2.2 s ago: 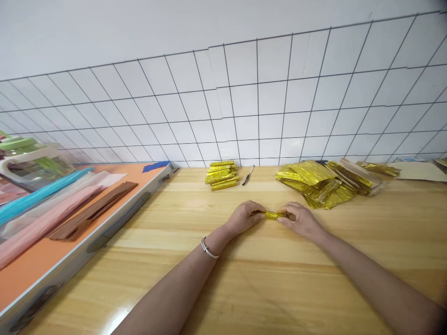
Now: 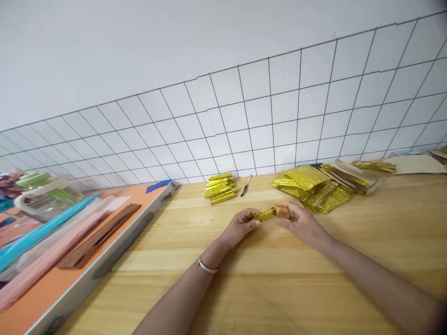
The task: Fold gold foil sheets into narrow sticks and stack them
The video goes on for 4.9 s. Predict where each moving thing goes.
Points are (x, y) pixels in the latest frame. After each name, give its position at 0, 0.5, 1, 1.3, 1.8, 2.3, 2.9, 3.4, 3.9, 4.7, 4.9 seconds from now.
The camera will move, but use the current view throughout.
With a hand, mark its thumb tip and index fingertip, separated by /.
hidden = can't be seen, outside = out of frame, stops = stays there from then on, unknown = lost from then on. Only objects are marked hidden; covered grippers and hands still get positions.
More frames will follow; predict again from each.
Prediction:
folded gold foil stick: (267, 215) (267, 221) (269, 226) (273, 225) (268, 220) (268, 222) (271, 223) (273, 223) (274, 222) (236, 204) (232, 202)
left hand: (260, 223)/(261, 217) (264, 232)/(265, 221) (263, 234)/(264, 224) (263, 228)/(265, 224) (259, 225)/(261, 221) (258, 228)/(260, 221) (268, 231)/(266, 216) (277, 233)/(278, 219) (279, 233)/(280, 224) (230, 208)/(236, 200) (230, 206)/(233, 197)
right hand: (279, 221)/(276, 206) (276, 224)/(272, 213) (285, 227)/(279, 228) (287, 226)/(284, 230) (282, 222)/(274, 217) (274, 229)/(270, 215) (281, 229)/(273, 217) (276, 229)/(273, 223) (271, 233)/(267, 222) (274, 231)/(269, 220) (274, 232)/(270, 222)

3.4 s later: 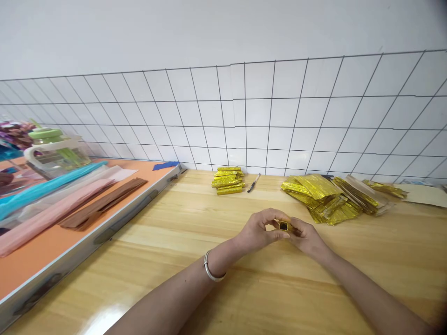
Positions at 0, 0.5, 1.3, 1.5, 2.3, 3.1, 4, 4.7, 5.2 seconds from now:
folded gold foil stick: (284, 225) (284, 225) (243, 200) (240, 197) (232, 169) (228, 176) hidden hidden hidden
left hand: (291, 236)/(292, 222) (290, 236)/(290, 227) (237, 202)/(243, 195) (237, 200)/(242, 192) (229, 171)/(229, 168) (222, 177)/(220, 174) (228, 190)/(227, 183) (244, 204)/(245, 203) (252, 211)/(252, 205)
right hand: (283, 232)/(280, 225) (278, 235)/(274, 223) (279, 233)/(275, 222) (279, 234)/(275, 224) (279, 237)/(273, 231) (278, 237)/(272, 232) (278, 238)/(271, 232) (338, 201)/(324, 189) (344, 189)/(339, 185)

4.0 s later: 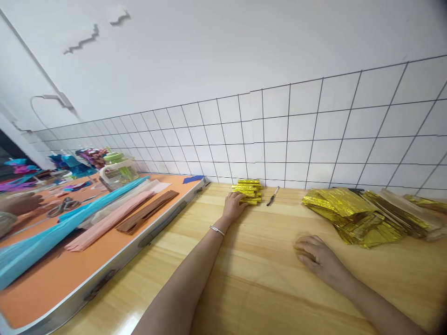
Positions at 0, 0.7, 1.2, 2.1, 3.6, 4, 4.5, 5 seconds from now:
gold foil sheet with tan paper backing: hidden (340, 201) (346, 197) (294, 252) (291, 235) (286, 239) (290, 240) (289, 243)
left hand: (247, 203)/(246, 196) (263, 218)/(264, 217) (271, 226)/(272, 220) (291, 266)/(296, 243) (273, 241)/(277, 242) (292, 270)/(299, 272) (278, 236)/(272, 229) (282, 249)/(283, 243)
right hand: (300, 258)/(293, 250) (370, 219)/(352, 205) (375, 207)/(368, 202) (303, 254)/(297, 234) (318, 234)/(320, 238) (302, 252)/(305, 256) (309, 248)/(309, 249) (302, 256)/(296, 243)

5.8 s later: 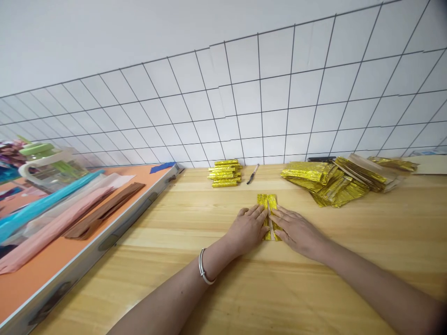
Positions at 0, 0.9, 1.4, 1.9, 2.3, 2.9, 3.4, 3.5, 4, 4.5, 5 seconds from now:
left hand: (269, 227)/(270, 211) (271, 231)/(267, 208) (269, 231)/(269, 210) (267, 232)/(267, 205) (265, 232)/(265, 208) (259, 228)/(263, 218) (261, 225)/(259, 218) (262, 228)/(261, 217) (261, 233)/(263, 216) stops
right hand: (278, 232)/(271, 217) (274, 235)/(269, 214) (274, 236)/(269, 215) (274, 236)/(268, 214) (274, 236)/(269, 215) (274, 236)/(269, 215) (275, 237)/(269, 214) (275, 237)/(269, 215) (277, 244)/(267, 222) (278, 242)/(269, 222) (278, 237)/(268, 226)

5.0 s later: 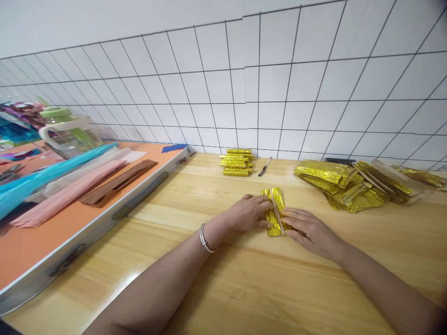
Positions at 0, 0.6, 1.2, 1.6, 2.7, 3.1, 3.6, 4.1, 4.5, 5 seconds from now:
left hand: (271, 226)/(276, 211) (271, 226)/(279, 205) (270, 225)/(279, 203) (271, 226)/(278, 205) (281, 218)/(276, 207) (281, 218)/(277, 199) (280, 219)/(277, 199) (279, 219)/(278, 201) (278, 219)/(276, 201) (275, 219)/(273, 200)
right hand: (289, 234)/(279, 221) (289, 233)/(279, 228) (290, 233)/(279, 229) (290, 237)/(279, 233) (277, 194)/(271, 191) (277, 197)/(274, 191) (274, 194)/(273, 188) stops

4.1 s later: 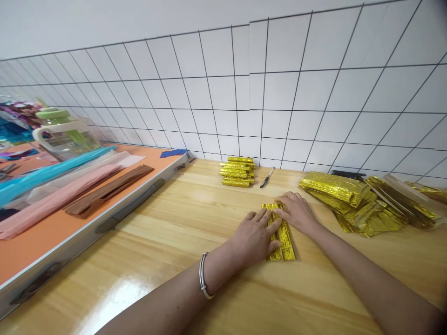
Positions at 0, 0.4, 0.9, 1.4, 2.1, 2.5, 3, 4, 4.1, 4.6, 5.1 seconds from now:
left hand: (283, 243)/(281, 219) (281, 243)/(280, 220) (279, 242)/(277, 218) (276, 243)/(273, 225) (277, 244)/(274, 224) (276, 243)/(277, 226) (277, 244)/(276, 231) (277, 243)/(279, 224) stops
right hand: (276, 209)/(276, 201) (273, 208)/(278, 201) (273, 208)/(278, 201) (269, 208)/(278, 200) (269, 208)/(278, 200) (266, 209)/(275, 201) (272, 204)/(268, 201) (269, 203)/(268, 202) stops

